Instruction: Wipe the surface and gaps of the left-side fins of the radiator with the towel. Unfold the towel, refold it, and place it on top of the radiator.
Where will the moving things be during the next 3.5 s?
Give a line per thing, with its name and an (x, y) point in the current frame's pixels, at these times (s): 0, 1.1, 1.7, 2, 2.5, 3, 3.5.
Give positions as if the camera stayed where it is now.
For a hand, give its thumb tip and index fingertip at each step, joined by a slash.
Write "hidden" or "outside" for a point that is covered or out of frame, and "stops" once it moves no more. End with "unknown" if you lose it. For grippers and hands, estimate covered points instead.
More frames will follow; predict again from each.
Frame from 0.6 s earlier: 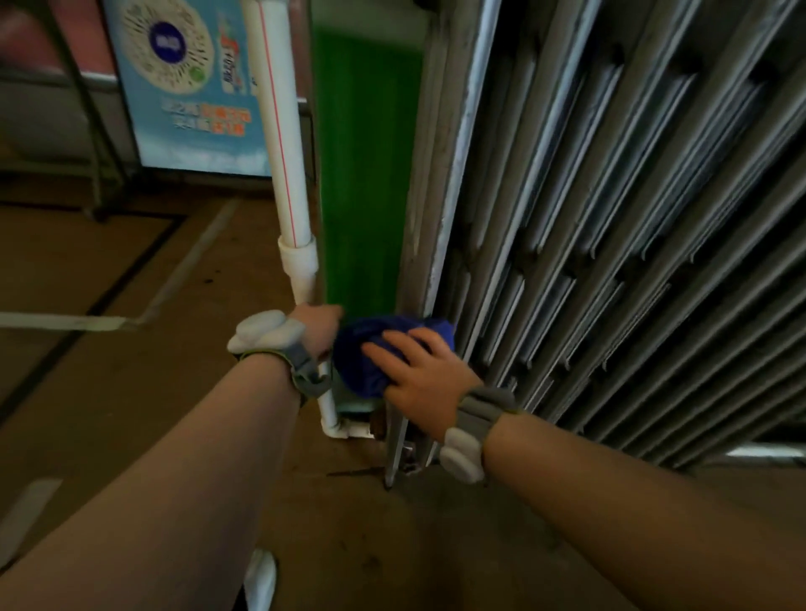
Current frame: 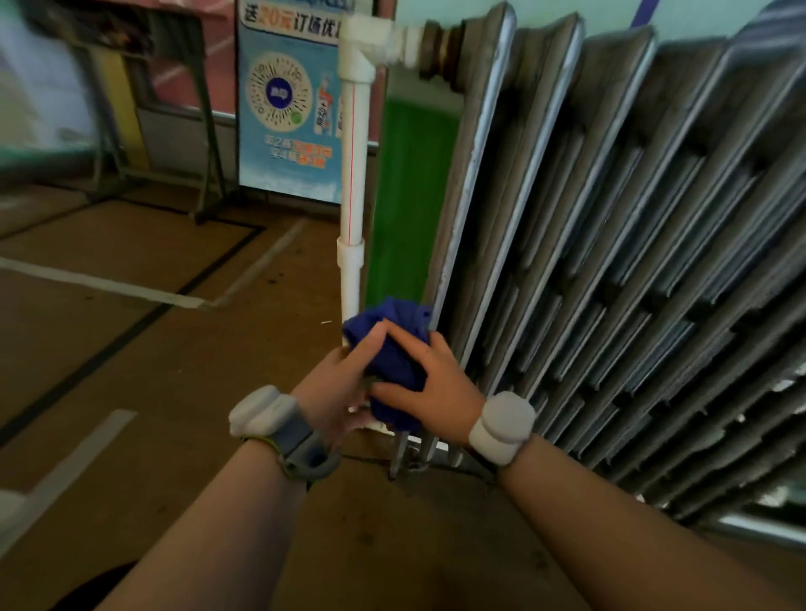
blue towel: (392, 355) (644, 332) (259, 216) (198, 281) (191, 64) outside (401, 80)
left hand: (387, 326)/(396, 337) outside (148, 113)/(156, 102) (73, 239)/(88, 239) outside outside (374, 141)/(383, 156)
right hand: (369, 379)/(380, 312) (705, 466)/(608, 416) (367, 259)/(349, 248) (295, 298)/(295, 290) (338, 51)/(330, 52) outside outside/(389, 3)

